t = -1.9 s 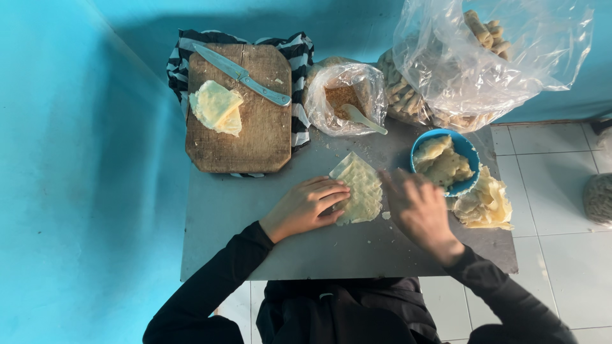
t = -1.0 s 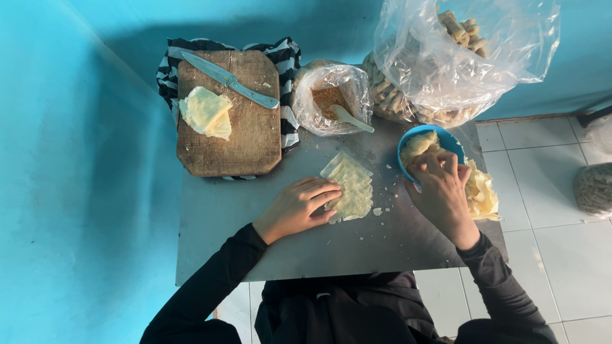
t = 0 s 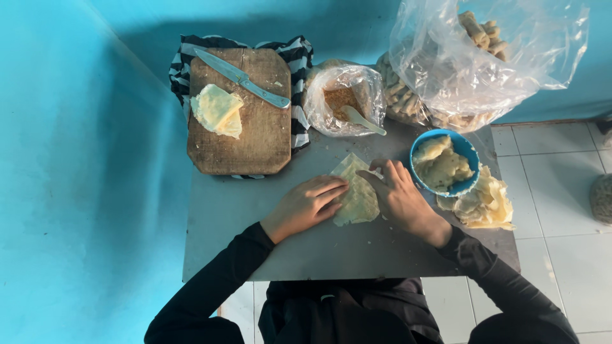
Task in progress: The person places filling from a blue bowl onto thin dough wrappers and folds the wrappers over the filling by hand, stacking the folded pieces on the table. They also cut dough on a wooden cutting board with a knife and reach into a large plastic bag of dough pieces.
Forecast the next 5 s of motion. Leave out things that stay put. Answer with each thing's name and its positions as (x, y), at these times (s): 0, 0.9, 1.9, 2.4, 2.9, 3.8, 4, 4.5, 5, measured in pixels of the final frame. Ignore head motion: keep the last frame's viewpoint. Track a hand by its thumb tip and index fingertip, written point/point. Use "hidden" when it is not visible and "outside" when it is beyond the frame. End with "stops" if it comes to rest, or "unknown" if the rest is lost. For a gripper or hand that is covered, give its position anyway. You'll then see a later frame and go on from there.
left hand: (339, 206)/(346, 187) (340, 206)/(348, 188) (338, 203)/(346, 185) (339, 203)/(347, 187) (344, 207)/(349, 181) (345, 206)/(350, 179) (345, 206)/(350, 179) (343, 202)/(349, 178) (347, 214)/(352, 202)
right hand: (381, 194)/(359, 167) (390, 189)/(387, 162) (413, 191)/(428, 170) (386, 183)/(372, 165) (385, 189)/(359, 164) (387, 184)/(356, 159) (381, 178)/(354, 152) (385, 171)/(366, 140) (380, 224)/(359, 193)

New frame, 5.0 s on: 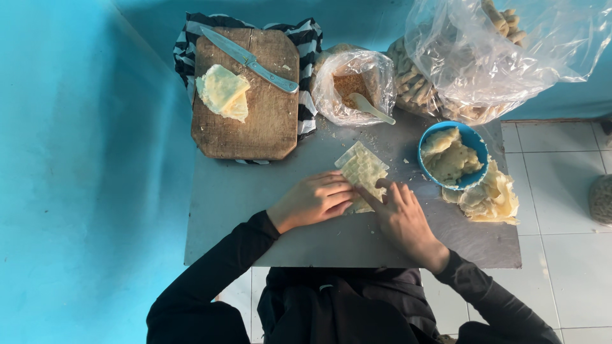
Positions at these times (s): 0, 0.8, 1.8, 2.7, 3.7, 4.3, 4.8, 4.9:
right hand: (381, 215)/(362, 184) (387, 219)/(374, 184) (376, 193)/(362, 162) (390, 169)/(367, 145) (406, 212)/(389, 189) (398, 203)/(439, 178) (400, 219)/(430, 191) (400, 219)/(429, 189)

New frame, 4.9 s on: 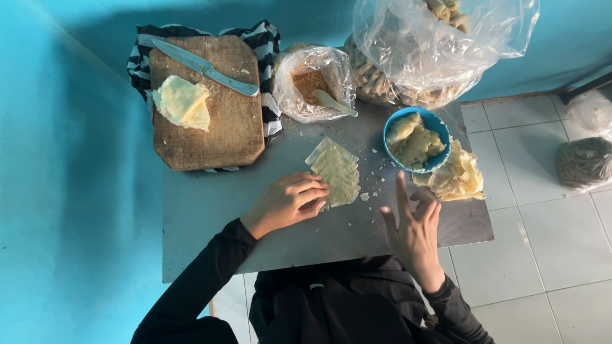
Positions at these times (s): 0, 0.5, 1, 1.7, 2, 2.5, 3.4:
left hand: (322, 202)/(326, 193) (324, 206)/(327, 195) (323, 207)/(327, 195) (325, 208)/(327, 194) (326, 209)/(329, 194) (324, 208)/(327, 195) (335, 206)/(338, 196)
right hand: (381, 208)/(404, 175) (406, 183)/(416, 153) (408, 202)/(401, 176) (380, 196)/(414, 163) (377, 205)/(399, 172) (376, 215)/(401, 184) (357, 112)/(360, 95)

